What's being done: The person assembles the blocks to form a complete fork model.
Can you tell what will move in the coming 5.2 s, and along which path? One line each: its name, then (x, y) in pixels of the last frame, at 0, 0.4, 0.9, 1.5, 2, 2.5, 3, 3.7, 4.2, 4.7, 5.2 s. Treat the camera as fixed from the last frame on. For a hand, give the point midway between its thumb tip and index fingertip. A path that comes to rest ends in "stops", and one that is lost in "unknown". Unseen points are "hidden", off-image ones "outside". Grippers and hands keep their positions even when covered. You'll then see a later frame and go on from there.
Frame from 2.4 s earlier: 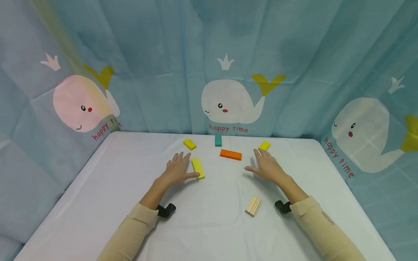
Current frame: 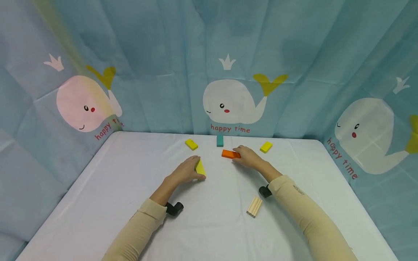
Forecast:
long yellow block: (200, 168) (200, 168) (200, 168) (200, 168) (200, 169) (205, 171) (213, 173) (221, 175) (226, 177) stops

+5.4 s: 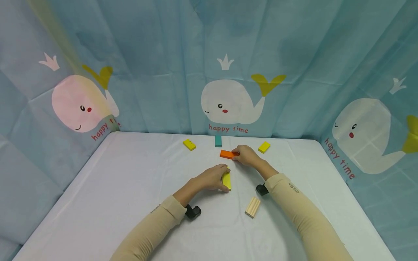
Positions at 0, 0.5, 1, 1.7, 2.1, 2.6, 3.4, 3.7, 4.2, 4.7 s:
orange block: (230, 155) (230, 155) (230, 155) (228, 157) (227, 161) stops
right hand: (229, 156) (229, 156) (229, 157) (228, 159) (226, 162) (223, 164) stops

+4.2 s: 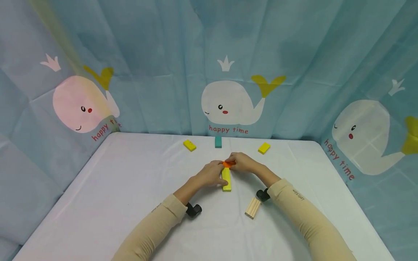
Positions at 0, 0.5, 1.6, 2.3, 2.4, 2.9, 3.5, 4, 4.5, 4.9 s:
right hand: (224, 166) (223, 166) (233, 170) (243, 189) (244, 192) (245, 207) (249, 212) stops

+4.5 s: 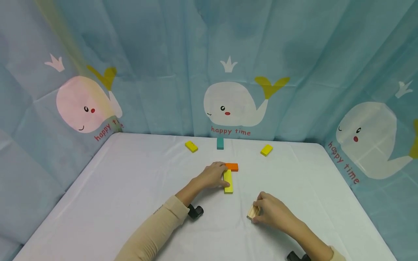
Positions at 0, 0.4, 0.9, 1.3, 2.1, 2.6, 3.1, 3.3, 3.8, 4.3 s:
natural wood block: (254, 211) (254, 211) (254, 211) (254, 211) (242, 205) (235, 203) (229, 202) stops
right hand: (251, 216) (251, 216) (251, 217) (250, 216) (238, 209) (230, 206) (225, 207) (224, 207) (227, 208) (228, 210)

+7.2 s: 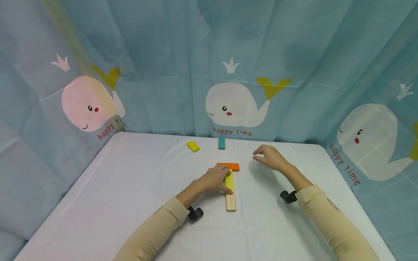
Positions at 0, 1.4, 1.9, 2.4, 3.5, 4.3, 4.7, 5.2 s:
short yellow block: hidden (268, 151) (267, 150) (267, 150) (264, 150) (256, 149) (253, 150) (249, 151)
right hand: (250, 157) (263, 149) (263, 151) (263, 152) (260, 151) (251, 150) (248, 151) (244, 152)

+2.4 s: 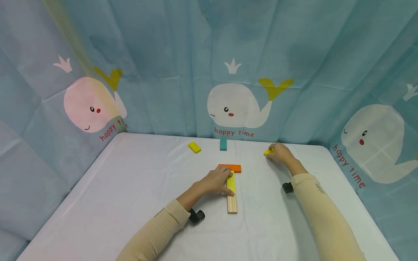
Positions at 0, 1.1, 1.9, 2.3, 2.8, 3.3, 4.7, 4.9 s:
short yellow block: (269, 152) (266, 151) (258, 150) (255, 151) (251, 152) (247, 153) (239, 158) (239, 158)
right hand: (265, 153) (262, 152) (253, 151) (250, 153) (246, 154) (242, 155) (233, 160) (233, 161)

